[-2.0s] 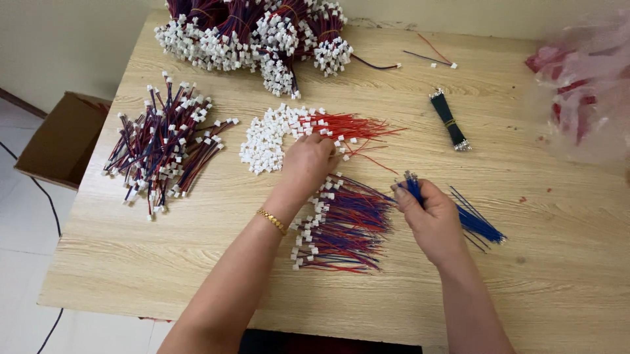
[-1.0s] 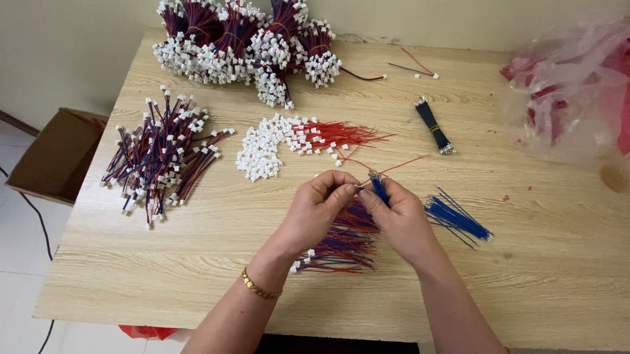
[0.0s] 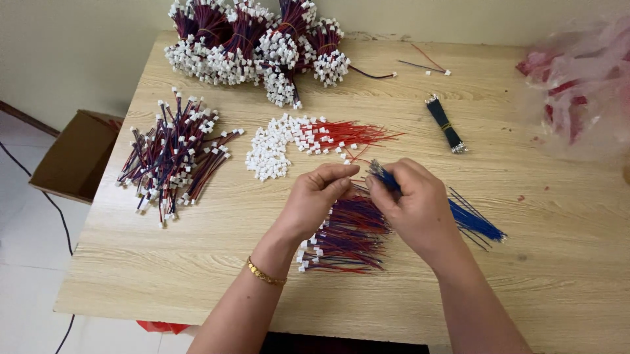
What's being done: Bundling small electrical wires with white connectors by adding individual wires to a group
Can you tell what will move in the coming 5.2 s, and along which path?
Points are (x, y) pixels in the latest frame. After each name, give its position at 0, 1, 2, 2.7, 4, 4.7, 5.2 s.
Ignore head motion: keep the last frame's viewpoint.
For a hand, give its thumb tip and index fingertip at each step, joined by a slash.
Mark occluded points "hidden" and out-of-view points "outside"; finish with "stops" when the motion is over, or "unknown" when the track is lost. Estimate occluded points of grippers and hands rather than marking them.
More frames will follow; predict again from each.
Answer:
handful of blue wires: (385, 177) (375, 178) (419, 160) (398, 178) (382, 183) (373, 181) (413, 158)
red wire with white connector: (364, 160) (364, 160) (375, 163) (381, 153) (361, 185) (355, 184) hidden
left hand: (347, 181)/(355, 168) (352, 178)/(357, 170) (344, 166)/(347, 158) (344, 172)/(349, 159) (346, 181)/(351, 174) (342, 189)/(346, 183) (350, 158)/(345, 156)
right hand: (369, 180)/(375, 180) (365, 181)/(371, 178) (414, 159)/(399, 162) (375, 182)/(380, 177) (366, 186)/(374, 184) (366, 181)/(366, 188) (408, 161)/(398, 167)

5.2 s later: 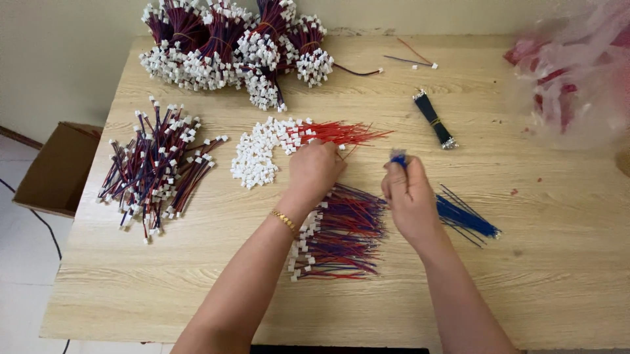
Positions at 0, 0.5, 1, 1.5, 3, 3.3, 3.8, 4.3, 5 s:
handful of blue wires: (399, 160) (384, 183) (373, 194) (375, 194) (364, 194) (363, 195) (411, 160) (392, 172) (375, 191)
red wire with white connector: (350, 151) (348, 153) (381, 176) (346, 193) (346, 196) (345, 199) hidden hidden hidden
red wire with white connector: hidden hidden (359, 164) (359, 164) (359, 164) (359, 164) (359, 164) (363, 151) (348, 191)
left hand: (337, 160)/(331, 158) (332, 168)/(334, 164) (342, 190)/(342, 185) (335, 192)/(344, 182) (337, 193)/(342, 186) (343, 199)/(349, 190) (325, 158)/(326, 151) (339, 149)/(340, 145) (340, 185)/(345, 180)
right hand: (394, 164)/(384, 169) (366, 183)/(368, 190) (356, 195)/(357, 192) (360, 196)/(366, 194) (352, 199)/(357, 195) (349, 196)/(355, 194) (408, 163)/(396, 168) (383, 174)/(382, 181) (358, 192)/(357, 194)

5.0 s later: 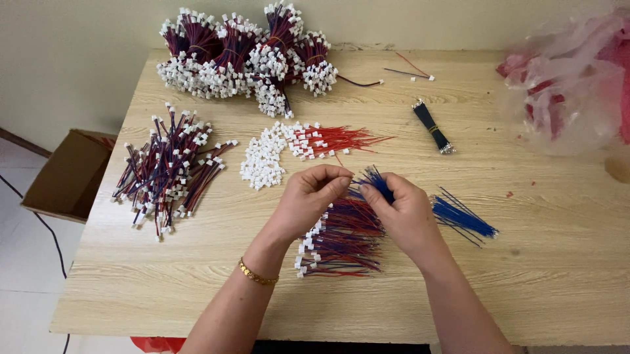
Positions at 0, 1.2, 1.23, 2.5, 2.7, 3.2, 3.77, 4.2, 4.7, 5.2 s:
handful of blue wires: (379, 185) (382, 182) (382, 182) (373, 179) (422, 163) (408, 171) (398, 182) (384, 191) (382, 191) (379, 188)
red wire with white connector: (354, 183) (357, 188) (357, 188) (355, 189) (364, 192) hidden hidden hidden hidden hidden
red wire with white connector: hidden hidden hidden hidden hidden (375, 142) (368, 171) (394, 172) (388, 172) (356, 190)
left hand: (347, 180)/(351, 176) (345, 186)/(349, 175) (344, 186)/(349, 176) (340, 190)/(344, 183) (328, 183)/(332, 183) (348, 152)/(345, 150) (353, 166)/(359, 162) (355, 185)/(357, 183) (349, 185)/(355, 189) (342, 180)/(353, 179)
right hand: (364, 186)/(363, 188) (365, 186)/(369, 183) (365, 186)/(370, 184) (367, 178)/(360, 188) (410, 163)/(397, 166) (394, 168)/(393, 172) (380, 180)/(381, 181) (366, 193)/(366, 188) (364, 192)/(365, 192) (364, 190)/(368, 188)

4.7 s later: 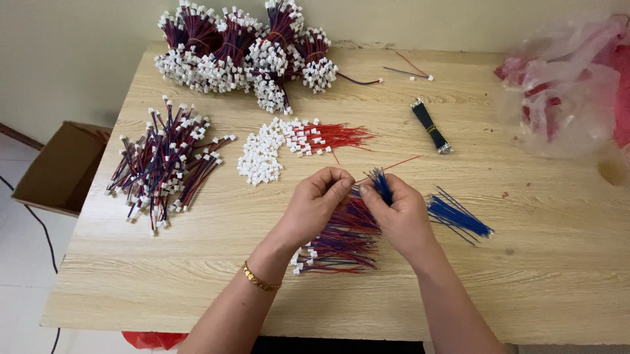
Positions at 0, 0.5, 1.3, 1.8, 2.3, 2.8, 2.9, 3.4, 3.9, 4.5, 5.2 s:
handful of blue wires: (381, 187) (378, 184) (379, 186) (375, 186) (373, 179) (415, 162) (412, 163) (384, 180) (384, 187) (376, 187) (372, 189)
red wire with white connector: (387, 168) (355, 186) (355, 186) (355, 187) (353, 187) hidden hidden hidden hidden hidden hidden
red wire with white connector: hidden hidden hidden hidden hidden hidden hidden (331, 144) (343, 159) (344, 170) (345, 184)
left hand: (348, 181)/(354, 185) (341, 176)/(352, 175) (339, 177)/(351, 176) (341, 180)/(351, 179) (338, 185)/(345, 182) (327, 157)/(322, 152) (327, 157)/(322, 151) (322, 149)/(319, 145) (340, 179)/(342, 172) (304, 169)/(300, 169) (331, 177)/(332, 171)
right hand: (363, 188)/(364, 188) (363, 185)/(367, 183) (359, 189)/(362, 189) (364, 189)/(369, 188) (368, 181)/(361, 185) (411, 165)/(402, 169) (408, 166)/(400, 171) (374, 179)/(372, 185) (366, 190)/(367, 187) (358, 190)/(360, 190) (355, 189)/(358, 187)

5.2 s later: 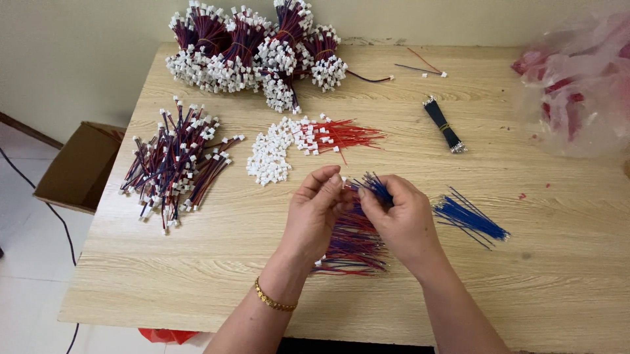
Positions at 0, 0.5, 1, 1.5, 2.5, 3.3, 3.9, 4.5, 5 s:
handful of blue wires: (378, 190) (379, 191) (375, 191) (372, 190) (373, 190) (424, 160) (399, 178) (393, 188) (379, 190)
red wire with white connector: hidden hidden hidden hidden hidden hidden (345, 146) (360, 185) (353, 188)
left hand: (336, 178)/(338, 171) (340, 179)/(341, 172) (341, 179)/(342, 173) (337, 179)/(341, 174) (341, 184)/(345, 179) (333, 163)/(330, 156) (339, 152)/(338, 149) (346, 182)/(350, 178) (339, 178)/(349, 183)
right hand: (360, 189)/(363, 188) (362, 193)/(364, 196) (362, 191)/(366, 194) (357, 190)/(362, 195) (358, 191)/(366, 195) (413, 161)/(400, 164) (381, 178)/(385, 179) (371, 188)/(373, 187) (365, 188)/(367, 189)

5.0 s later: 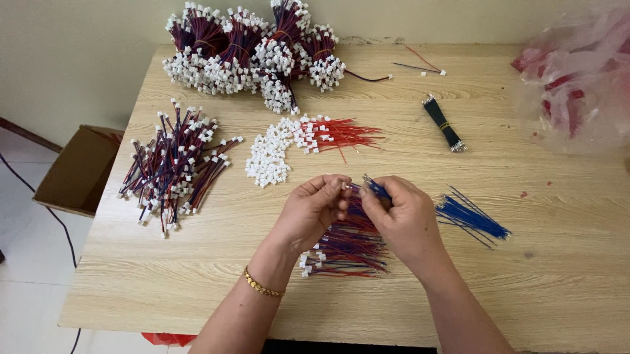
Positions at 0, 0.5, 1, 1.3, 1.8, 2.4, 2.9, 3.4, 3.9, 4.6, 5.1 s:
handful of blue wires: (378, 190) (379, 187) (380, 186) (375, 189) (434, 162) (393, 173) (377, 188) (383, 187) (375, 188) stops
red wire with white connector: hidden hidden hidden hidden hidden (310, 110) (356, 182) (393, 178) (353, 188) stops
left hand: (338, 178)/(347, 183) (342, 179)/(351, 184) (345, 180)/(354, 184) (349, 186)/(355, 188) (300, 148)/(298, 136) (282, 127)/(281, 126) (348, 183)/(348, 174) (351, 183)/(353, 179) (343, 186)/(347, 178) (345, 187)/(349, 181) (350, 188)/(355, 181)
right hand: (363, 188)/(366, 189) (365, 186)/(369, 190) (366, 188)/(371, 191) (360, 191)/(365, 193) (415, 158)/(399, 163) (385, 172)/(382, 175) (367, 187)/(364, 192) (368, 190)/(366, 192) stops

